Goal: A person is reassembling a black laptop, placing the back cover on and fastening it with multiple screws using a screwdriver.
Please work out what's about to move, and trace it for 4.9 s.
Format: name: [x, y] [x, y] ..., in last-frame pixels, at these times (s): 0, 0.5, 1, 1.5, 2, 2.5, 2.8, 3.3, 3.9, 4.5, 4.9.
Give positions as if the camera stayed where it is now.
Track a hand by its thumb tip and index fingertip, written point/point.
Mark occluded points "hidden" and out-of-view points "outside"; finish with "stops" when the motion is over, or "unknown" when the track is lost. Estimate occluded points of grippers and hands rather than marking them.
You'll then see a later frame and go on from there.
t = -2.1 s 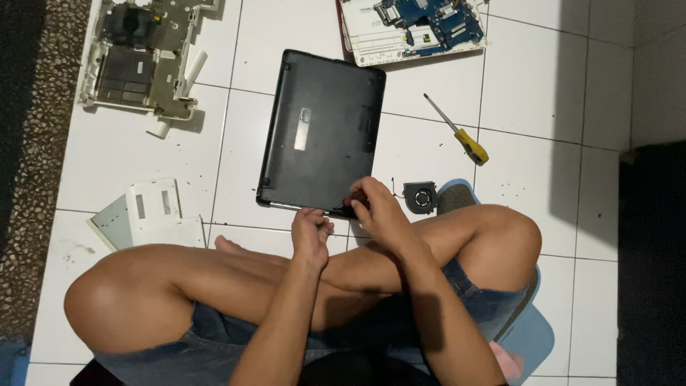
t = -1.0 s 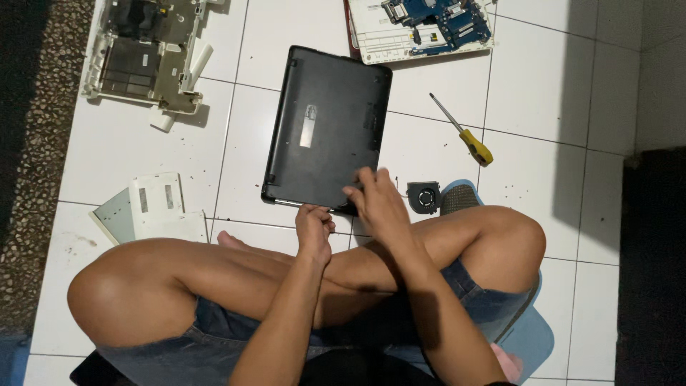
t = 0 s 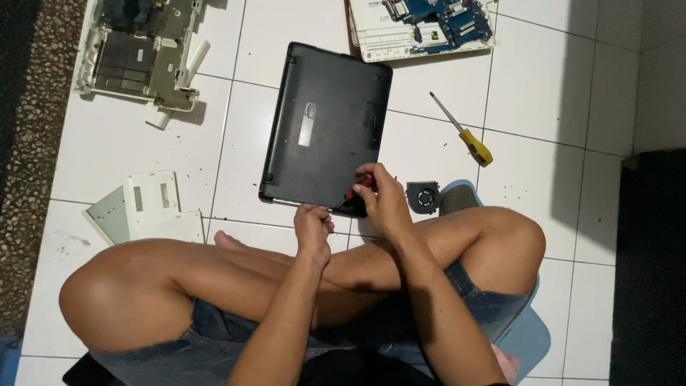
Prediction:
black laptop: [327, 128] [327, 128] [325, 128] [326, 129] [327, 127] [328, 127] [327, 128] [321, 134] [320, 137] [321, 140] [319, 143]
red-handled screwdriver: [360, 186] [363, 187] [369, 191] [374, 195] [348, 221] [347, 218] [356, 203] [369, 178] [372, 167] [377, 169] [382, 170]
left hand: [327, 215]/[321, 206] [328, 213]/[322, 206] [326, 214]/[320, 206] [325, 213]/[320, 206] [330, 211]/[324, 206] [330, 213]/[325, 208] [331, 216]/[324, 209] [323, 211]/[312, 208] [329, 205]/[323, 218] [323, 215]/[323, 220] [316, 215]/[317, 220]
right hand: [356, 188]/[359, 173] [357, 187]/[363, 175] [359, 207]/[366, 208] [376, 193]/[377, 193] [357, 225]/[357, 221] [356, 227]/[353, 221] [351, 220]/[352, 216] [367, 182]/[364, 176] [373, 175]/[371, 167] [378, 178]/[377, 172] [390, 184]/[385, 168]

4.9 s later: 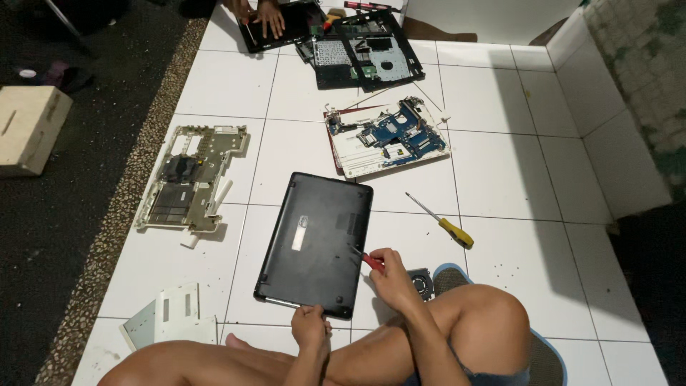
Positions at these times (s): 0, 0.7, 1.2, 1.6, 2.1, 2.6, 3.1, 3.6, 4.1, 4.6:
red-handled screwdriver: [369, 259] [371, 251] [375, 252] [384, 246] [378, 251] [379, 251] [374, 255] stops
right hand: [376, 271]/[372, 257] [373, 246]/[375, 241] [385, 241]/[385, 243] [375, 248]/[389, 239] [369, 253]/[382, 244] [371, 256]/[385, 243] [365, 260]/[378, 247] stops

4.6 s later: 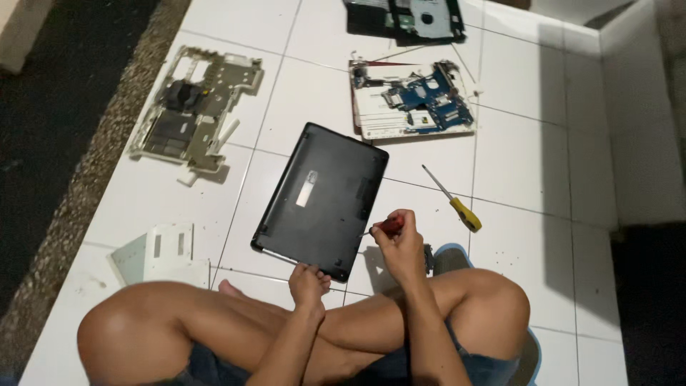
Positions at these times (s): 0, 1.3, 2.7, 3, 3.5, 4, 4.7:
black laptop: [322, 200] [322, 196] [330, 190] [330, 189] [331, 189] [329, 192] [336, 194]
red-handled screwdriver: [386, 226] [365, 238] [350, 251] [348, 252] [335, 253] hidden hidden
left hand: [316, 270]/[317, 267] [309, 263]/[313, 267] [324, 261]/[326, 265] [325, 261]/[326, 265] [325, 262]/[328, 266] [322, 267]/[321, 270] [223, 274]/[223, 256]
right hand: [376, 230]/[390, 219] [352, 242]/[361, 232] [340, 256]/[347, 245] [342, 258]/[346, 247] [329, 257]/[337, 256] [334, 267]/[330, 248] [336, 245]/[347, 246]

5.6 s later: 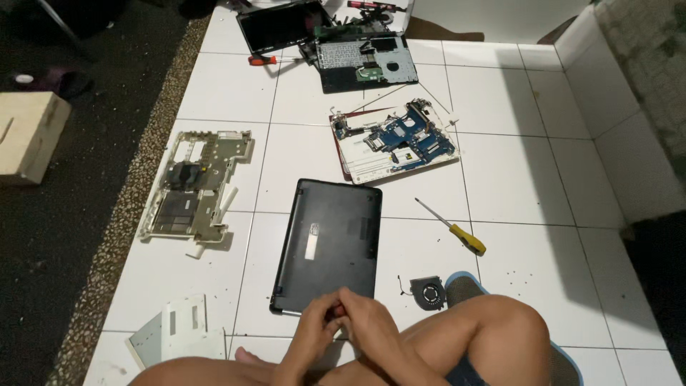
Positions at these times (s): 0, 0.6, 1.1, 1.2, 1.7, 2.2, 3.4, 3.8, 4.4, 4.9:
left hand: [342, 321]/[347, 295] [332, 296]/[326, 299] [332, 309]/[341, 277] [337, 306]/[344, 277] [343, 308]/[335, 301] [332, 311]/[338, 279] [334, 306]/[342, 286] [326, 322]/[340, 284] [345, 310]/[335, 302] [335, 308]/[341, 273]
right hand: [343, 318]/[344, 311] [358, 293]/[354, 278] [367, 290]/[363, 279] [366, 290]/[362, 278] [367, 292]/[363, 280] [367, 293]/[362, 282] [367, 295]/[360, 287] stops

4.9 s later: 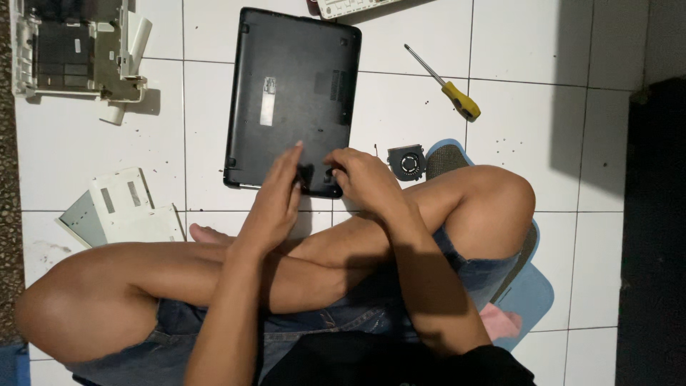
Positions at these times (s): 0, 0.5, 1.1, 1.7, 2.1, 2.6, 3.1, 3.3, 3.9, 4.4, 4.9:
red-handled screwdriver: hidden hidden hidden hidden hidden [284, 194] [290, 187] [298, 161] [338, 136] [332, 130] [336, 125]
left hand: [297, 185]/[304, 143] [309, 188]/[293, 187] [309, 186]/[310, 168] [302, 192]/[318, 163] [300, 202]/[306, 187] [289, 202]/[284, 195] [302, 191]/[292, 186] [261, 166]/[250, 166] [301, 195]/[295, 187] [297, 194]/[278, 188] [294, 196]/[273, 189]
right hand: [334, 171]/[328, 163] [337, 170]/[329, 163] [340, 169]/[333, 162] [335, 176]/[328, 167] [336, 175]/[330, 165] [337, 174]/[328, 165] [312, 193]/[303, 171] [316, 174]/[315, 170] [345, 150]/[350, 157] [340, 145]/[342, 158] [324, 166]/[341, 157]

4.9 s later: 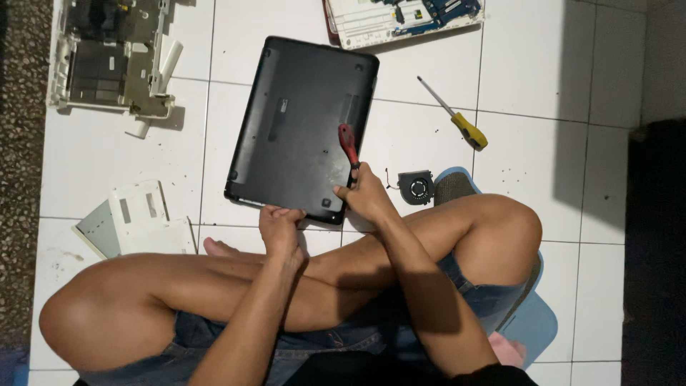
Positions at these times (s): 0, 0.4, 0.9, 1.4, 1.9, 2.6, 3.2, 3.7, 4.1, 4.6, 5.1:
black laptop: [303, 129] [304, 130] [303, 130] [304, 134] [300, 131] [314, 112] [307, 95] [273, 107] [271, 107] [261, 117] [242, 136]
red-handled screwdriver: [349, 149] [348, 148] [347, 149] [347, 150] [353, 151] [375, 125] [354, 135] [389, 130] [395, 126] [404, 119] [371, 129]
left hand: [304, 215]/[284, 207] [307, 208]/[285, 207] [302, 208]/[280, 207] [298, 214]/[282, 209] [299, 219]/[287, 204] [350, 214]/[304, 155] [312, 194]/[287, 144] [156, 182]/[146, 172] [145, 180]/[143, 179] [135, 172]/[134, 170] [216, 159]/[193, 150]
right hand: [336, 188]/[352, 179] [335, 188]/[352, 179] [333, 188]/[351, 180] [333, 192]/[352, 184] [336, 186]/[353, 181] [347, 161]/[370, 159] [340, 173]/[355, 163] [370, 165]/[386, 158] [376, 162]/[393, 155] [383, 157]/[398, 152] [356, 167]/[370, 158]

